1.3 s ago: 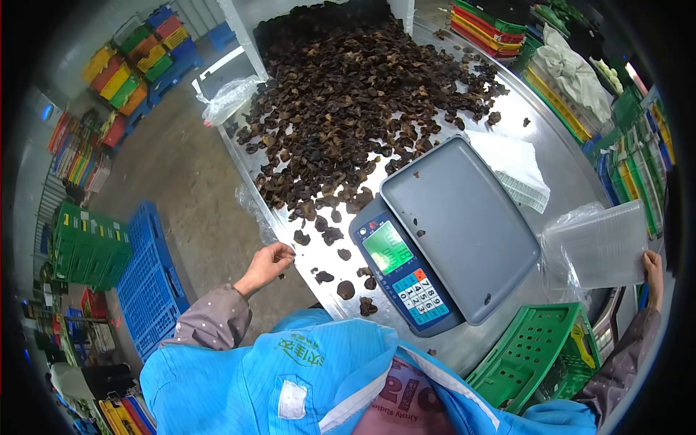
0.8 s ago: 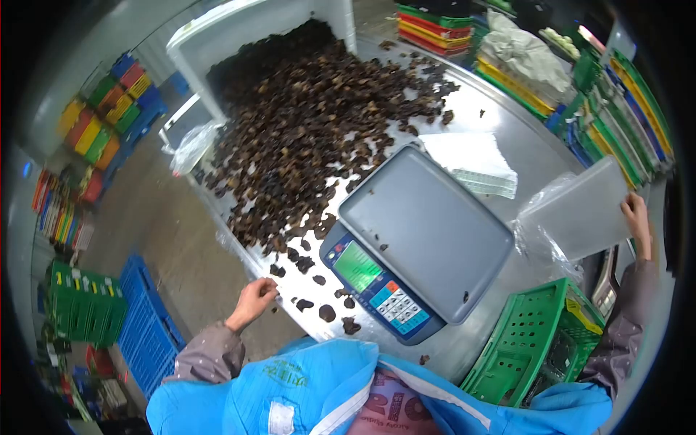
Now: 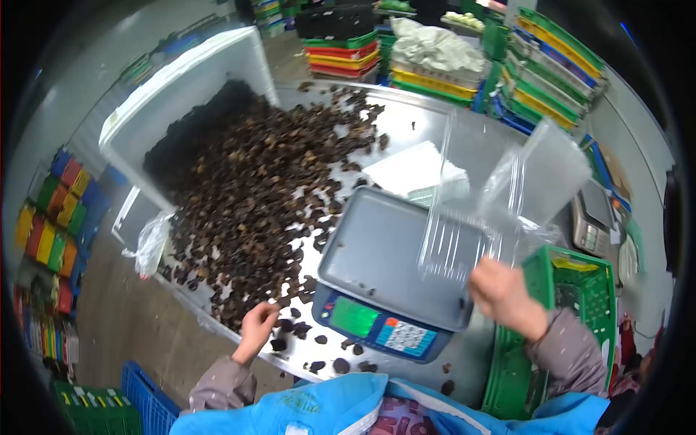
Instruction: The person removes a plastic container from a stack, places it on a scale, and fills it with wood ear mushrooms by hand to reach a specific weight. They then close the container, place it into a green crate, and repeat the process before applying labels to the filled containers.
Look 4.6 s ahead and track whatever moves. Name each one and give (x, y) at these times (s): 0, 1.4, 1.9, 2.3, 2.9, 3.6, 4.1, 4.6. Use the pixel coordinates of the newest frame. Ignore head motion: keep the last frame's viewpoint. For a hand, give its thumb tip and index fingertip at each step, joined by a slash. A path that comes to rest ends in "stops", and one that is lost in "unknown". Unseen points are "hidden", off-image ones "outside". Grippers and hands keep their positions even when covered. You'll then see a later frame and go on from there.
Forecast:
clear plastic clamshell container: (473, 201) hidden (412, 255) stops
pile of wood ear mushrooms: (256, 190) (315, 181) (275, 191) (243, 190) (229, 214) (227, 209) (260, 210) (260, 210)
left hand: (276, 314)/(277, 311) (314, 114)/(311, 109) (295, 154)/(299, 156) (252, 210)/(263, 200) (207, 269)/(206, 256) (241, 241)/(242, 235) (244, 240)/(243, 233) (229, 261)/(229, 256)
right hand: (477, 285)/(483, 282) (335, 114)/(347, 108) (288, 149)/(296, 149) (248, 214)/(259, 197) (269, 290)/(267, 278) (257, 244)/(256, 234) (252, 240)/(252, 236) (226, 265)/(223, 259)

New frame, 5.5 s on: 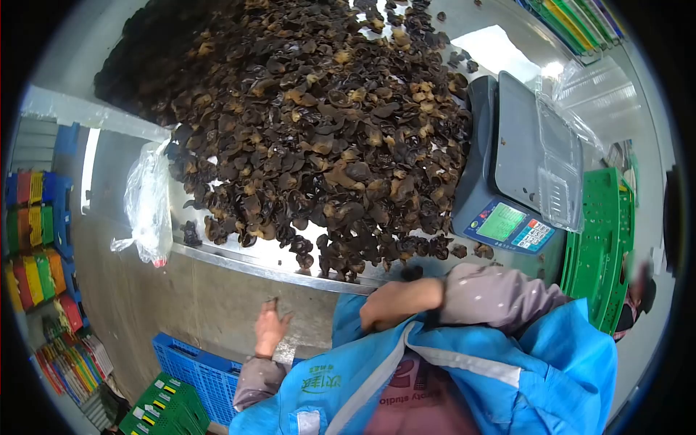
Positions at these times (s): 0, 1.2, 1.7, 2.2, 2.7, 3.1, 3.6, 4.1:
handful of wood ear mushrooms: hidden (377, 196) (573, 192) (559, 174) stops
small handful of wood ear mushrooms: hidden hidden hidden hidden hidden (466, 252) (438, 220) (454, 229)
left hand: (290, 310)/(278, 298) (383, 205)/(382, 151) (575, 201)/(581, 161) (555, 185)/(577, 154) (487, 255)/(488, 246) (450, 260)/(462, 240) (431, 223)/(444, 185) (461, 233)/(461, 215)
right hand: (380, 329)/(373, 332) (399, 214)/(405, 156) (581, 213)/(586, 178) (569, 203)/(576, 175) (563, 241)/(564, 232) (470, 277)/(474, 245) (436, 242)/(446, 207) (455, 237)/(459, 204)

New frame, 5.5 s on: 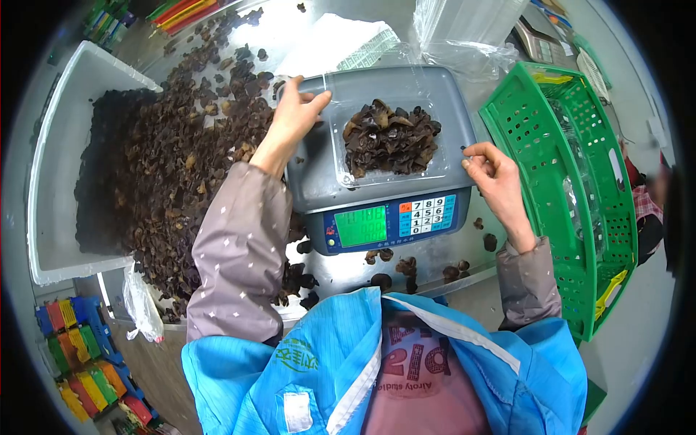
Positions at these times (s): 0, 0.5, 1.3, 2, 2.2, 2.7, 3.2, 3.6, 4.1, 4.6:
clear plastic clamshell container: (386, 128) (388, 142) (591, 112) hidden hidden hidden hidden hidden hidden hidden
clear plastic clamshell container: hidden hidden hidden outside outside (452, 13) (394, 110) (374, 125) stops
pile of wood ear mushrooms: (179, 174) (179, 174) (179, 174) (179, 174) (179, 174) (179, 174) (171, 223) (157, 258) (181, 196) (181, 196)
handful of wood ear mushrooms: (390, 140) (393, 139) (596, 114) hidden hidden hidden hidden hidden hidden hidden
left hand: (329, 94)/(303, 79) (341, 177)/(346, 142) (396, 158)/(391, 142) (356, 163)/(351, 152) (329, 189)/(326, 177) (355, 271)/(352, 258) (217, 215)/(201, 207) (258, 284)/(254, 271) (254, 285)/(214, 257) (237, 277)/(215, 249)
right hand: (466, 166)/(467, 154) (449, 170)/(446, 167) (623, 125)/(621, 127) outside outside outside (448, 153)/(446, 146) (335, 272)/(322, 259) (265, 275)/(232, 235) (243, 280)/(220, 246)

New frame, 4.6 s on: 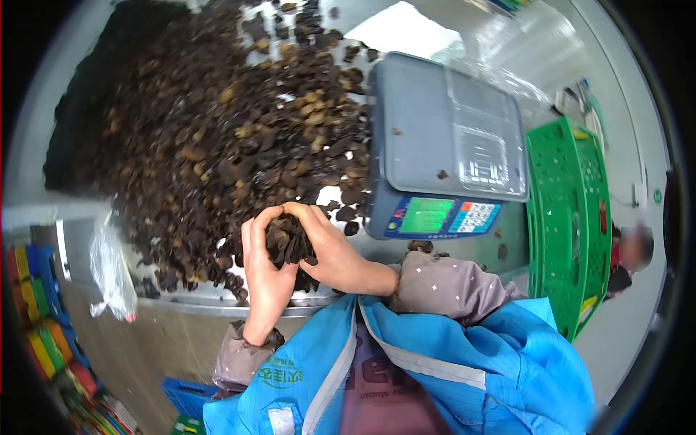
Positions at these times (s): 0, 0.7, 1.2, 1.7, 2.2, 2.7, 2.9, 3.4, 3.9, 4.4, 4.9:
handful of wood ear mushrooms: (288, 241) (540, 169) (554, 169) (554, 169) (491, 147) (462, 140) stops
left hand: (293, 252)/(278, 210) (489, 169)/(507, 132) (345, 240)/(341, 197) (330, 226)/(326, 221) (478, 159)/(490, 129) (373, 125)/(368, 107) (380, 118)/(375, 101) (351, 194)/(366, 167) (400, 130)/(400, 112) (471, 116)/(482, 98) (301, 117)/(303, 106)
right hand: (299, 256)/(285, 208) (503, 177)/(508, 133) (531, 194)/(532, 175) (503, 167)/(500, 159) (504, 173)/(501, 161) (526, 185)/(522, 175) (526, 183)/(522, 173) (527, 186)/(523, 177) (522, 182)/(518, 171) (526, 187)/(520, 178) (523, 182)/(518, 171)

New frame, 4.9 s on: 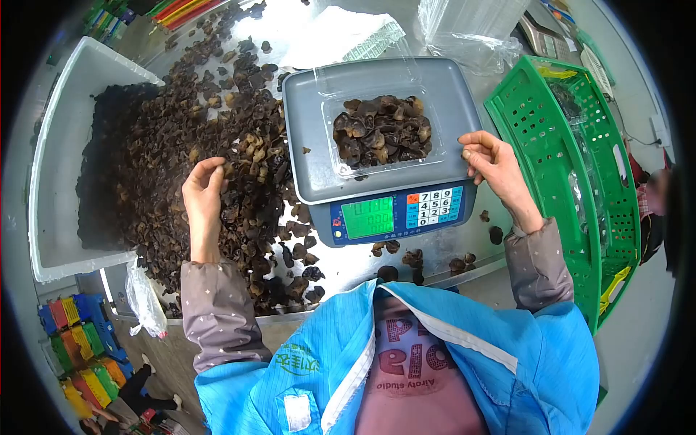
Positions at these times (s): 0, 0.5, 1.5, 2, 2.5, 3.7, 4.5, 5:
clear plastic clamshell container: (375, 115) (382, 118) (528, 80) (584, 148) hidden hidden hidden hidden
clear plastic clamshell container: hidden hidden hidden hidden outside (450, 38) (382, 118) (373, 115)
handful of wood ear mushrooms: (382, 132) (382, 132) (529, 79) (592, 148) hidden hidden hidden hidden
left hand: (222, 168)/(222, 158) (319, 62)/(324, 67) (426, 143)/(394, 90) (397, 143)/(393, 128) (355, 155)/(349, 143) (278, 215)/(267, 209) (278, 216)/(275, 215) (271, 227)/(263, 228)
right hand: (465, 154)/(460, 143) (456, 140)/(449, 140) (587, 106)/(586, 104) (613, 159)/(612, 160) (564, 13)/(566, 6) (487, 43)/(480, 34) (416, 190)/(415, 178) (351, 225)/(342, 220)

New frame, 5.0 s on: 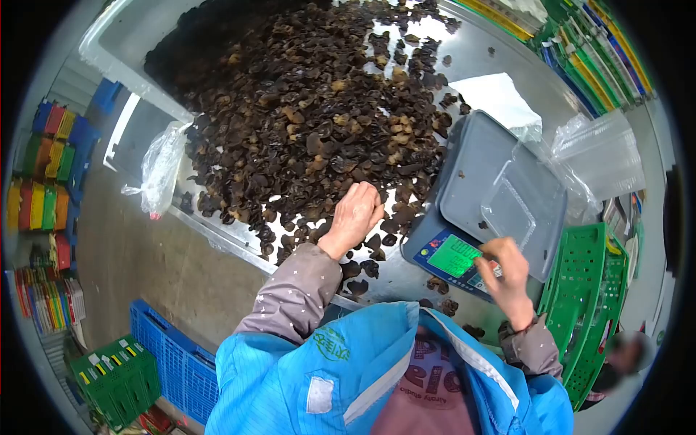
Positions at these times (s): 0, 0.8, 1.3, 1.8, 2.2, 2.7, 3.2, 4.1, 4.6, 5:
pile of wood ear mushrooms: (310, 120) (310, 120) (310, 120) (310, 120) (310, 120) (310, 120) (310, 120) (294, 124) (291, 132) (294, 111)
handful of wood ear mushrooms: hidden hidden hidden hidden hidden hidden hidden hidden (308, 210) (323, 201)
wood ear mushroom piece: hidden hidden hidden (256, 178) (252, 191) (241, 212) (245, 206) hidden hidden hidden
left hand: (378, 206)/(374, 202) (183, 248)/(178, 248) (255, 159)/(246, 166) (252, 183)/(256, 181) (216, 215)/(217, 211) (244, 213)/(252, 213) (209, 230)/(215, 231) (289, 229)/(291, 203) (282, 241)/(264, 188) (319, 219)/(313, 175)
right hand: (480, 259)/(485, 252) (347, 218)/(346, 211) (292, 164)/(290, 156) (252, 185)/(256, 176) (250, 187)/(252, 189) (238, 206)/(240, 206) (246, 190)/(244, 198) (320, 215)/(300, 194) (351, 224)/(353, 164) (329, 218)/(329, 170)

